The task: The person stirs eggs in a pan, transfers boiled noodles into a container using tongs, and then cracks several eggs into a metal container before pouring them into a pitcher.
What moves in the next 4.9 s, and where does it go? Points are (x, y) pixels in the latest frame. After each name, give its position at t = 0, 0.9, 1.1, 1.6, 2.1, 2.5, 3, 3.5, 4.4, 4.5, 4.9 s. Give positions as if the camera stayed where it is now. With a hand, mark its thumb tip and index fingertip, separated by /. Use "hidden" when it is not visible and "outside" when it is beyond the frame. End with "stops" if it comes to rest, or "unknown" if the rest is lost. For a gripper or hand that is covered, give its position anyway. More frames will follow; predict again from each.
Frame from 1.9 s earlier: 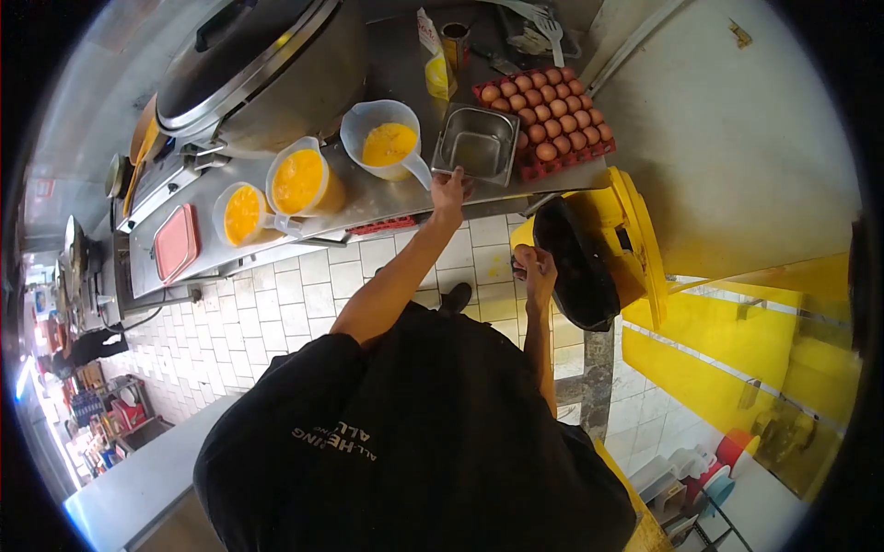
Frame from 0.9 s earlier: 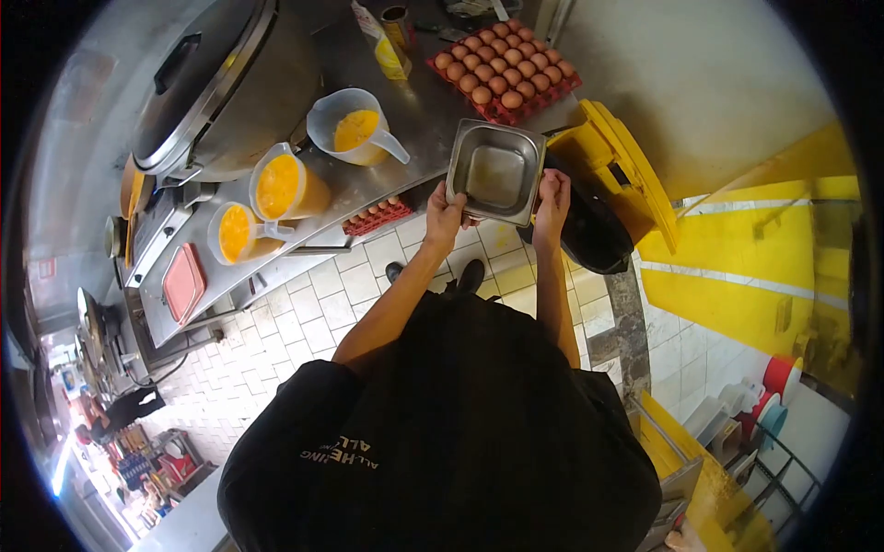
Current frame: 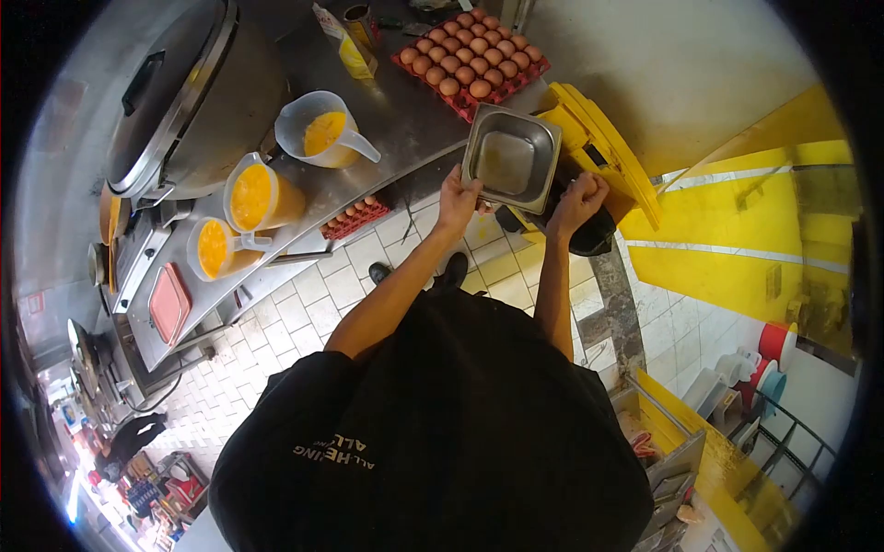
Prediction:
square metal container: (511, 157) (526, 169) (525, 169) (517, 156) (445, 139) (411, 142) (462, 140) (509, 147) (523, 159) (522, 160) (518, 149)
brown egg: (586, 188) (527, 139) (530, 121) (583, 154) hidden hidden hidden hidden hidden hidden hidden
brown egg: (479, 88) (479, 88) (479, 88) (479, 88) (479, 88) (496, 111) (520, 147) (565, 155) (522, 121) (524, 114) (541, 116)
left hand: (481, 182)/(482, 172) (505, 179)/(502, 173) (501, 178)/(500, 173) (488, 170)/(488, 163) (423, 171)/(423, 161) (387, 181)/(385, 166) (435, 169)/(435, 158) (479, 166)/(481, 157) (503, 165)/(502, 157) stops
right hand: (581, 173)/(580, 172) (515, 147)/(529, 129) (518, 134)/(535, 110) (563, 155)/(579, 141) (483, 87)/(482, 74) (472, 86)/(470, 70) (528, 137)/(523, 135) (563, 145)/(570, 145) (513, 128)/(526, 111) (513, 122)/(528, 105) (532, 125)/(546, 105)

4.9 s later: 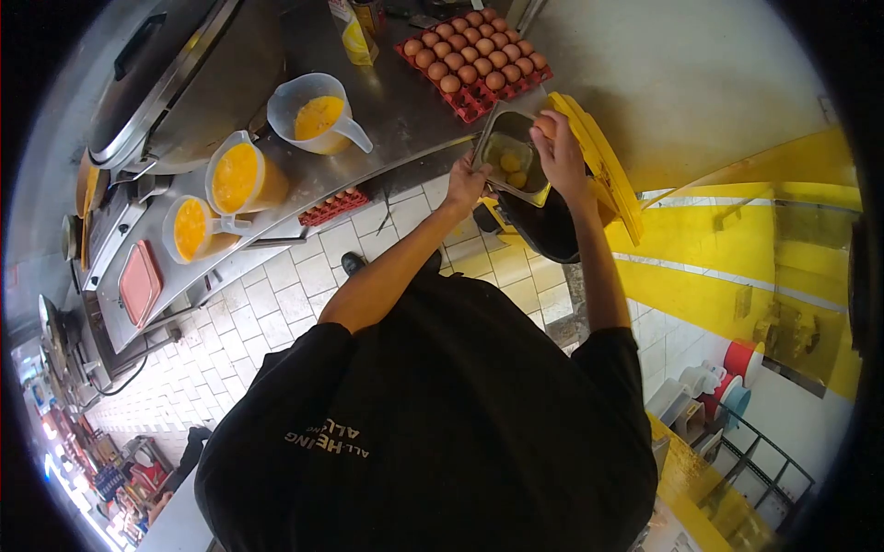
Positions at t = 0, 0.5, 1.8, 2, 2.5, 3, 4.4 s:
square metal container: (514, 155) (482, 145) (507, 148) (513, 151) (515, 170) (505, 169) (463, 141)
brown egg: (495, 80) (495, 80) (571, 174) (571, 152) (519, 145) (506, 131) hidden
brown egg: (511, 73) (511, 73) (511, 73) (511, 73) (511, 73) (511, 73) (534, 77)
left hand: (491, 167)/(490, 158) (454, 162)/(454, 152) (476, 162)/(478, 151) (482, 163)/(484, 155) (492, 173)/(492, 161) (486, 173)/(487, 162) (435, 166)/(435, 157)
right hand: (534, 134)/(550, 116) (518, 97)/(529, 86) (571, 166)/(572, 161) (568, 149)/(575, 142) (513, 156)/(518, 138) (499, 138)/(514, 125) (530, 78)/(535, 70)

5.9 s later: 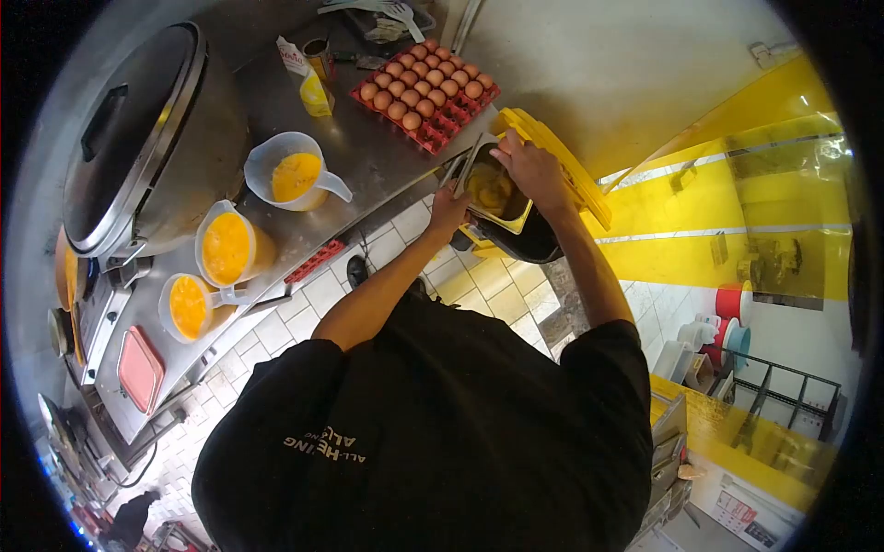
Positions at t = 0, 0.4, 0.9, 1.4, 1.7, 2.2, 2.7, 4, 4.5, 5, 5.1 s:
square metal container: (495, 186) (480, 178) (443, 176) (455, 166) (474, 173) (490, 177) (495, 182) (444, 154) (447, 156) (495, 174) (501, 176)
brown egg: (506, 146) (546, 170) hidden hidden hidden hidden hidden hidden hidden hidden hidden
brown egg: (474, 88) (474, 88) (471, 89) (538, 166) (544, 192) (544, 192) (509, 161) hidden hidden hidden hidden
brown egg: (485, 81) (485, 81) (485, 81) (485, 81) (485, 81) (485, 81) (485, 81) (485, 81) (525, 119) (554, 194) (569, 204)
left hand: (473, 192)/(471, 185) (453, 188)/(452, 183) (412, 198)/(415, 189) (430, 186)/(429, 181) (447, 190)/(445, 185) (459, 190)/(460, 179) (477, 189)/(475, 182) (412, 179)/(415, 176) (420, 179)/(422, 174) (466, 188)/(466, 178) (470, 189)/(470, 181)
right hand: (494, 154)/(514, 145) (530, 169)/(538, 157) (468, 96)/(475, 81) (547, 153)/(538, 152) (533, 180)/(532, 178) (544, 180)/(541, 183) (502, 170)/(510, 154) (484, 96)/(490, 88) (532, 107)/(526, 108) (557, 187)/(552, 187) (563, 187)/(559, 187)

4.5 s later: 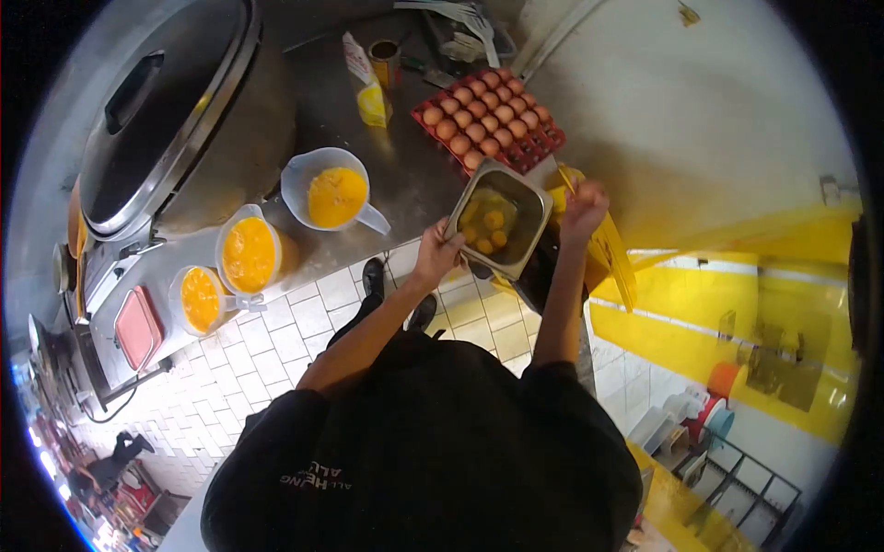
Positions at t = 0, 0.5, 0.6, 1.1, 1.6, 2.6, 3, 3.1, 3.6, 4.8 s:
square metal container: (499, 218) (542, 248) (546, 251) (552, 254) (549, 256) (508, 237) (392, 216) (363, 212) (335, 193) (454, 214)
brown egg: (586, 193) (592, 279) (604, 292) (583, 246) (572, 232) hidden hidden hidden hidden hidden
brown egg: (474, 160) (474, 160) (474, 160) (474, 160) (474, 160) (474, 160) hidden hidden hidden (559, 231)
left hand: (466, 236)/(469, 229) (509, 256)/(512, 245) (512, 258)/(514, 247) (529, 260)/(529, 246) (529, 260)/(531, 251) (470, 249)/(472, 245) (345, 250)/(349, 251) (317, 246)/(322, 250) (304, 235)/(309, 239) (420, 248)/(422, 226)
right hand: (598, 186)/(591, 184) (596, 274)/(591, 271) (602, 275)/(598, 273) (574, 252)/(587, 240) (561, 236)/(580, 227) (584, 233)/(565, 207) (501, 162)/(458, 139) (452, 141)/(424, 127) (354, 109)/(364, 110) (576, 230)/(566, 211)

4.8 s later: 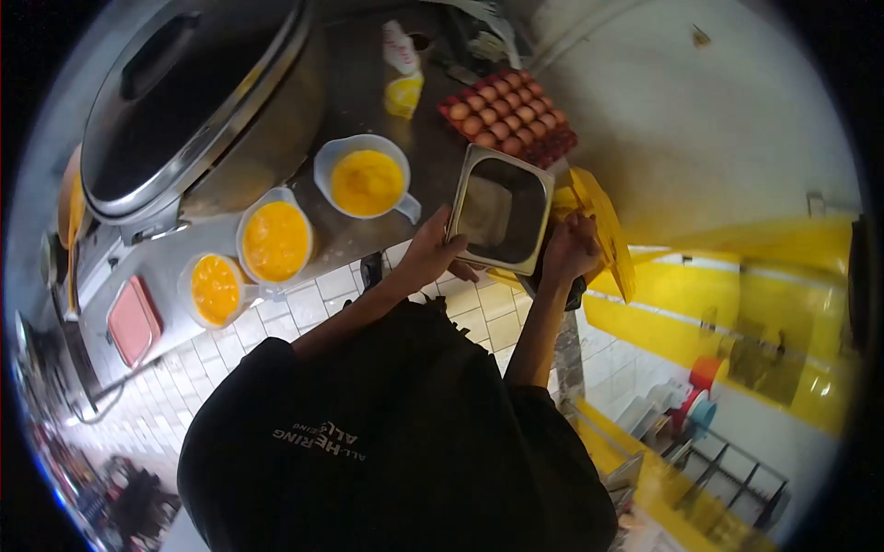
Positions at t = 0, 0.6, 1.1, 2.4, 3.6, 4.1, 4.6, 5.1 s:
square metal container: (500, 210) (576, 259) (584, 259) (580, 253) (536, 218) (496, 216) (532, 220) (577, 238)
brown egg: (577, 229) (612, 292) (621, 261) (593, 234) hidden hidden hidden hidden
brown egg: (513, 146) (513, 146) (513, 146) (513, 146) (513, 146) (514, 132) (576, 244) (610, 259)
left hand: (467, 240)/(467, 219) (549, 266)/(553, 239) (558, 265)/(563, 251) (561, 258)/(564, 243) (510, 228)/(513, 209) (470, 233)/(474, 216) (504, 232)/(508, 215) (547, 241)/(555, 223)
right hand: (597, 229)/(588, 212) (619, 283)/(612, 277) (621, 264)/(632, 255) (591, 241)/(601, 232) (582, 238)/(586, 239) (502, 152)/(511, 128) (598, 240)/(584, 233) (621, 254)/(614, 252)

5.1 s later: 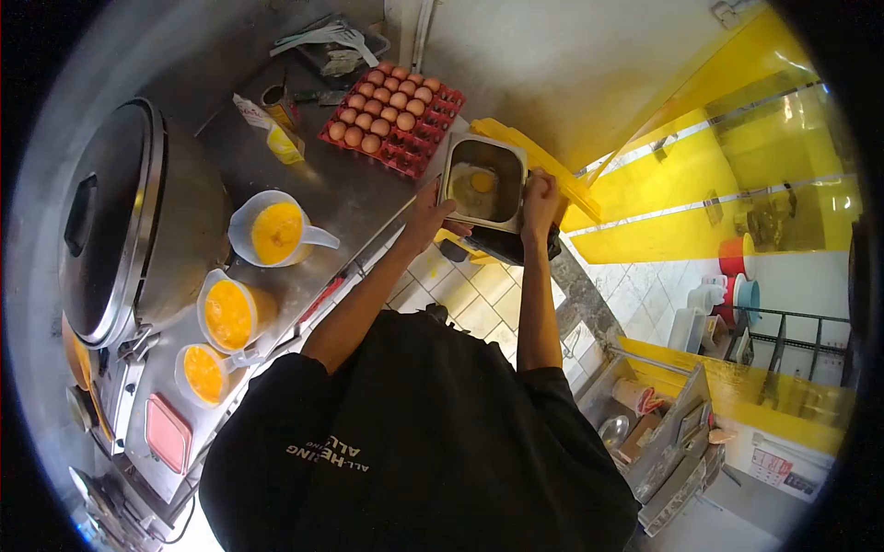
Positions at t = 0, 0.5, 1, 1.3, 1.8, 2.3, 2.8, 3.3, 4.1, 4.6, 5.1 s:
square metal container: (483, 182) (494, 177) (503, 189) (498, 188) (486, 179) (448, 174) (435, 196) (453, 179) (481, 180) stops
brown egg: (539, 185) (548, 177) (511, 159) (506, 158) (519, 155) hidden hidden hidden hidden hidden hidden
brown egg: (406, 121) (406, 121) (406, 121) (406, 121) (406, 121) (406, 121) (406, 114) (513, 183) (492, 161) (481, 173) (502, 135)
left hand: (453, 201)/(455, 180) (464, 195)/(465, 174) (486, 197)/(488, 184) (484, 197)/(485, 185) (463, 193)/(466, 181) (427, 195)/(428, 179) (420, 211)/(422, 191) (430, 200)/(434, 185) (458, 193)/(462, 177) (465, 201)/(469, 184) (462, 201)/(466, 189)
right hand: (544, 174)/(539, 176) (547, 165)/(544, 170) (506, 171)/(513, 154) (499, 164)/(510, 155) (511, 160)/(519, 139) (503, 132)/(506, 130) (404, 124)/(405, 105) (525, 171)/(518, 171) (488, 170)/(491, 157) (478, 182)/(482, 172) (491, 148)/(505, 133)

